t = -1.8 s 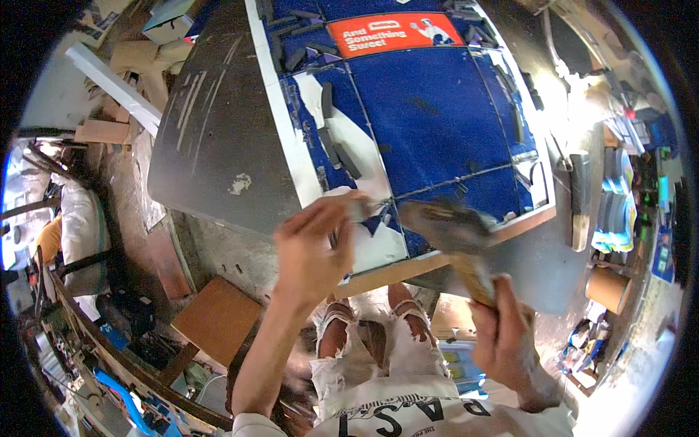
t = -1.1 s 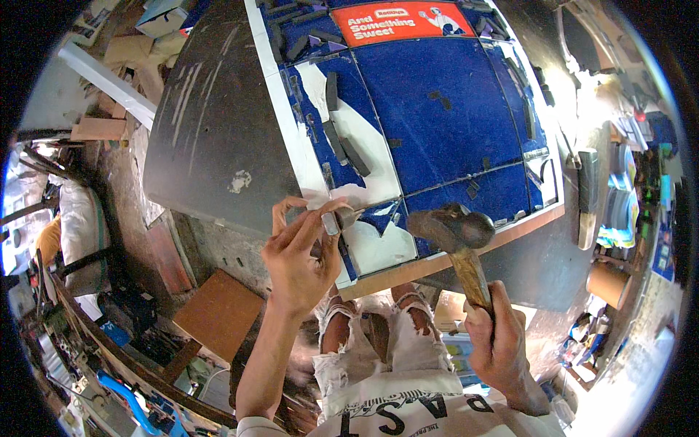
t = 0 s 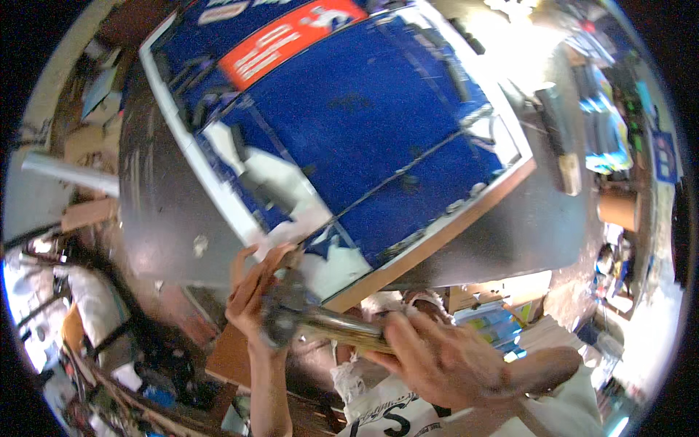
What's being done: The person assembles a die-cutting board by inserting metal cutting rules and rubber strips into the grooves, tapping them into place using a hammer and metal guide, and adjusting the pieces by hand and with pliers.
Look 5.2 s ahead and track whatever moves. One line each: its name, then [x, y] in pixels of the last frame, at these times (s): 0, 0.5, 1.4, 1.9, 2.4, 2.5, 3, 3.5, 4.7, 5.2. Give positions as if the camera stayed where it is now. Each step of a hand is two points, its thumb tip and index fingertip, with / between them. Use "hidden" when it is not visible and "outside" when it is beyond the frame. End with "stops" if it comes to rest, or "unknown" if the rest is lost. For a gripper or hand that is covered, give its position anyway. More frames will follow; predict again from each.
ball-peen hammer with wooden handle: [328, 326] [310, 312] [530, 142] hidden hidden hidden hidden [543, 161] stops
blue die-cutting board: [333, 126] [333, 126] [333, 126] [333, 126] [333, 126] [333, 126] [333, 126] [333, 126] [236, 136] [227, 160]
left hand: [290, 271]/[283, 250] [263, 273]/[267, 258] [360, 381]/[331, 380] outside outside outside outside outside [294, 310]/[282, 302] [220, 320]/[207, 309]
right hand: [380, 372]/[400, 334] [371, 352]/[384, 323] [518, 147]/[525, 121] [438, 142]/[446, 101] [381, 203]/[389, 160] [362, 210]/[366, 167] [463, 182]/[473, 148] [521, 203]/[525, 197] [398, 56]/[373, 33] [264, 94]/[264, 78]

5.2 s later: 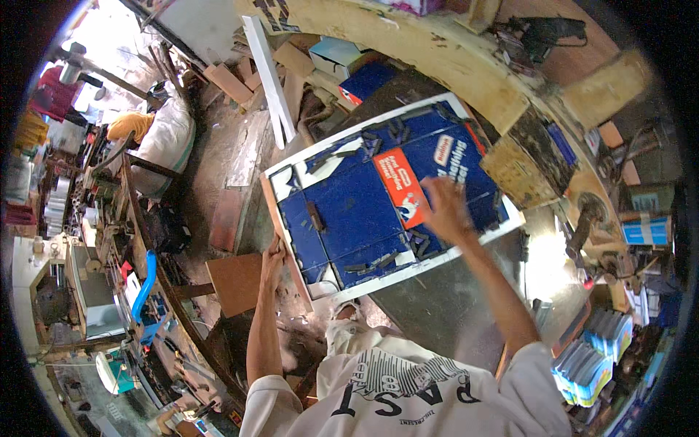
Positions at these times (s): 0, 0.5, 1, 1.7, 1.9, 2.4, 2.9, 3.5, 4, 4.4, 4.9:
ball-peen hammer with wooden handle: [507, 347] [507, 347] [507, 347] [507, 347] [507, 347] [507, 347] [507, 347] [507, 347] [448, 352] [442, 352] [438, 339]
blue die-cutting board: [377, 199] [390, 186] [391, 186] [406, 196] [427, 197] [443, 208] stops
rusty metal guide bar: [316, 216] [349, 191] hidden hidden hidden [501, 280] stops
left hand: [284, 247]/[280, 233] [288, 265]/[286, 255] [315, 287]/[316, 285] [399, 326]/[404, 322] [434, 340]/[443, 326] [428, 313]/[440, 305] [434, 305]/[457, 298] [431, 306]/[450, 306] [434, 306]/[455, 304] [433, 308]/[455, 304] [440, 315]/[454, 297]
right hand: [418, 196]/[425, 187] [339, 196]/[353, 198] [499, 282]/[507, 271] [395, 179]/[400, 177] [421, 194]/[419, 190] [459, 327]/[461, 321] [451, 317]/[452, 312] [472, 336]/[490, 329] [438, 365]/[453, 358] [429, 358]/[448, 352] [426, 353]/[448, 344]

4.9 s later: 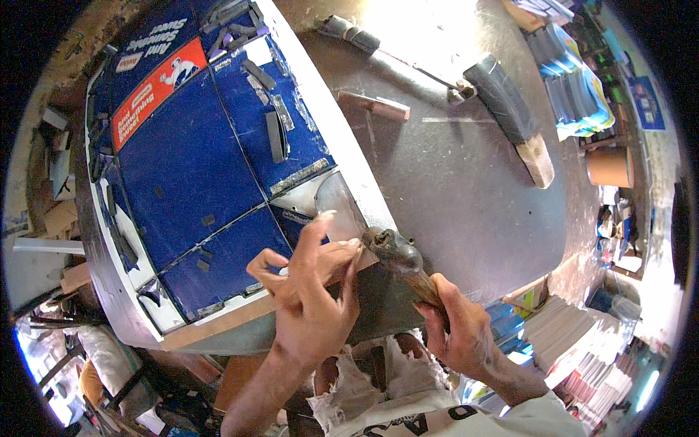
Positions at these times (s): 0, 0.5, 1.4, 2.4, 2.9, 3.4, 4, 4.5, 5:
ball-peen hammer with wooden handle: [415, 275] [441, 279] [494, 273] [415, 304] [407, 313] [479, 336] [462, 287] [483, 299] [457, 291]
small dark shim piece: [208, 220] [208, 220] [202, 224] [330, 256] [326, 260] hidden hidden hidden hidden
left hand: [366, 267]/[337, 230] [239, 358]/[219, 342] [208, 228]/[206, 213] [319, 275]/[327, 258] [319, 275]/[300, 247] [280, 314]/[238, 285] [289, 303]/[242, 267] [381, 306]/[390, 281] [288, 289]/[293, 263]
right hand: [420, 319]/[432, 276] [439, 316]/[449, 281] [487, 305]/[479, 299] [419, 340]/[425, 303] [404, 342]/[407, 303] [448, 357]/[457, 322] [447, 332]/[454, 302] [477, 329]/[472, 312] [457, 322]/[446, 312]

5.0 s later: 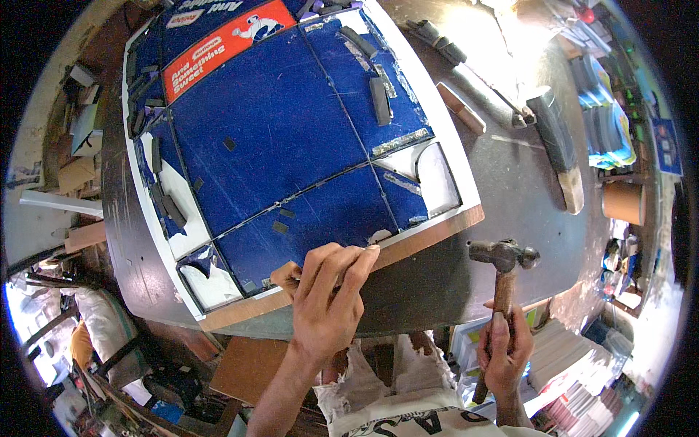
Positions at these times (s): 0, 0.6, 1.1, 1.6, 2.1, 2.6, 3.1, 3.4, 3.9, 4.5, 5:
ball-peen hammer with wooden handle: [502, 290] [460, 301] [454, 313] [405, 295] [392, 301] [463, 312] [463, 310] [455, 292] [441, 285] [450, 282] [456, 291]
small dark shim piece: [281, 227] [281, 227] [281, 227] [281, 227] [276, 228] [272, 229] [387, 236] [389, 230] [384, 235] hidden hidden
left hand: [356, 274]/[373, 249] [347, 271]/[352, 247] [349, 271]/[352, 246] [271, 236]/[259, 222] [259, 231]/[254, 225] [269, 234]/[263, 231] [374, 266]/[390, 246] [371, 255]/[380, 234] [369, 260]/[367, 228] [372, 261]/[336, 217] [283, 229]/[280, 209]
right hand: [500, 316]/[487, 308] [459, 329]/[461, 302] [438, 338]/[456, 301] [414, 328]/[422, 290] [396, 344]/[407, 301] [466, 336]/[475, 309] [466, 333]/[475, 303] [457, 322]/[466, 286] [447, 321]/[456, 281] [457, 321]/[465, 284] [448, 324]/[464, 287]

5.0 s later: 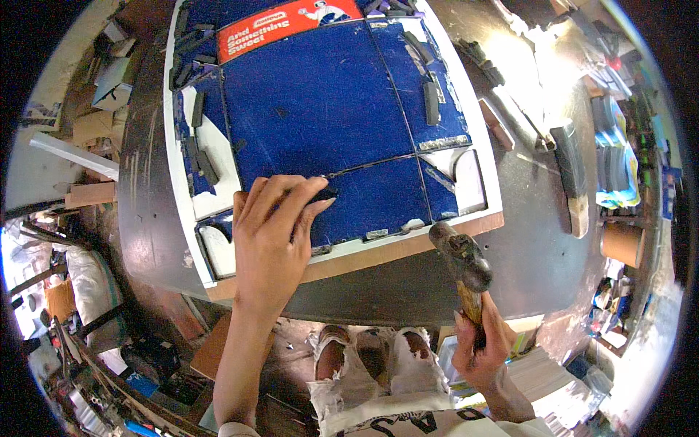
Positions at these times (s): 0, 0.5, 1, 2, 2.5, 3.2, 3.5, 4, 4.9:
ball-peen hammer with wooden handle: [469, 288] [482, 302] [444, 305] [475, 299] [432, 311] [412, 288] [397, 288] [434, 315] [423, 324]
small dark shim strip: [327, 193] [306, 206] [325, 221] [362, 248] [367, 244] hidden hidden hidden hidden
small dark shim piece: [239, 145] [239, 145] [239, 145] [239, 145] [239, 145] [239, 145] [239, 145] [244, 138] [322, 256]
left hand: [315, 205]/[318, 184] [294, 215]/[296, 203] [327, 272]/[340, 259] [349, 263]/[359, 256] [355, 257]/[346, 265] [267, 289]/[233, 276] [208, 261]/[184, 253] [239, 140]/[237, 130] [311, 273]/[321, 265]
right hand: [458, 320]/[477, 284] [477, 331]/[480, 307] [441, 338]/[448, 312] [470, 327]/[471, 306] [431, 335]/[440, 297] [425, 331]/[441, 294] [409, 326]/[420, 288] [427, 347]/[447, 311] [424, 356]/[424, 329]

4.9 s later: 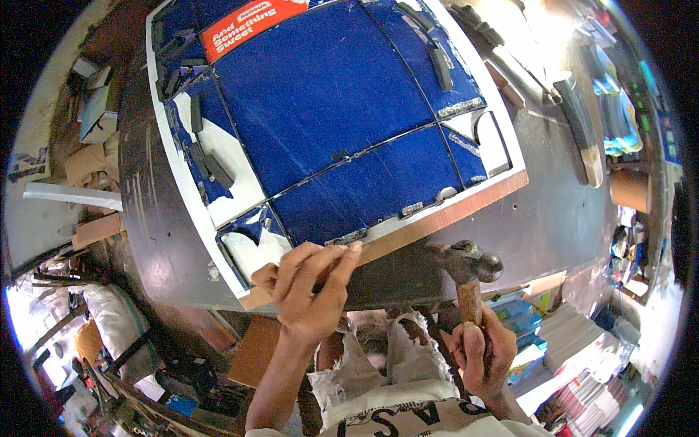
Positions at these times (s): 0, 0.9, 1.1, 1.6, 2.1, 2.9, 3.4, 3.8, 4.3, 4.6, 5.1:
ball-peen hammer with wooden handle: [469, 295] [421, 296] [439, 306] [463, 302] [439, 309] [463, 315] [462, 314] [459, 310] [414, 297] [386, 295] [367, 292]
left hand: [349, 262]/[359, 252] [349, 258]/[347, 240] [355, 258]/[349, 240] [305, 292]/[265, 263] [247, 272]/[237, 254] [292, 261]/[301, 231] [313, 263]/[312, 238] [294, 286]/[310, 265] [311, 278]/[307, 246] [312, 280]/[293, 250] [311, 279]/[281, 250]
right hand: [475, 327]/[469, 299] [430, 324]/[435, 285] [428, 327]/[441, 288] [457, 347]/[474, 304] [433, 338]/[446, 305] [462, 349]/[463, 318] [460, 347]/[461, 317] [457, 344]/[454, 316] [426, 332]/[431, 297] [401, 328]/[403, 292] [391, 330]/[396, 290]

